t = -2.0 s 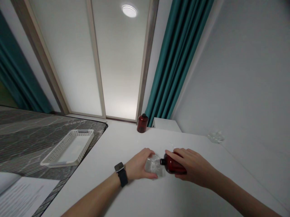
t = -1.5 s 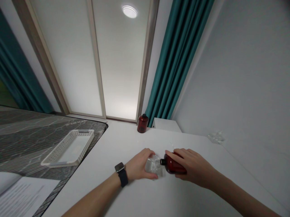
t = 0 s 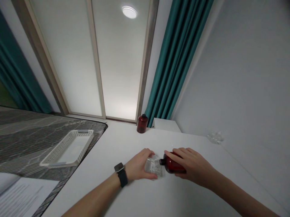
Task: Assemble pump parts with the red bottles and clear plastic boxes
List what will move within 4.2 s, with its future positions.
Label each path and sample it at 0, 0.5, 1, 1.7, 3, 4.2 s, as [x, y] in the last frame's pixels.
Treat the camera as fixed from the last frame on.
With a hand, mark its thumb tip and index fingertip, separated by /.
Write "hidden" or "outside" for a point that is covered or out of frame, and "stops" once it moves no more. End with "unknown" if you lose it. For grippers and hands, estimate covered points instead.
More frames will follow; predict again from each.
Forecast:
dark red plastic bottle: [174, 162] [174, 162] [174, 162] [174, 162] [174, 161] [169, 149]
right hand: [178, 171]/[165, 153] [178, 172]/[165, 153] [178, 172]/[165, 153] [177, 170]/[165, 153] [177, 169]/[164, 153] [169, 159]/[169, 140]

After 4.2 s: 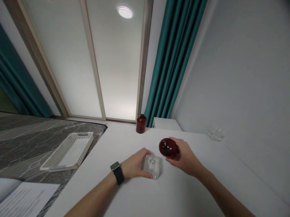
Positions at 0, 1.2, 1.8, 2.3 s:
dark red plastic bottle: [169, 148] [154, 140] stops
left hand: [153, 176]/[151, 157] [153, 148]/[154, 131] [150, 148]/[155, 134] [149, 148]/[149, 136]
right hand: [168, 158]/[168, 139] [162, 142]/[158, 132] [158, 144]/[157, 134] [156, 148]/[157, 135]

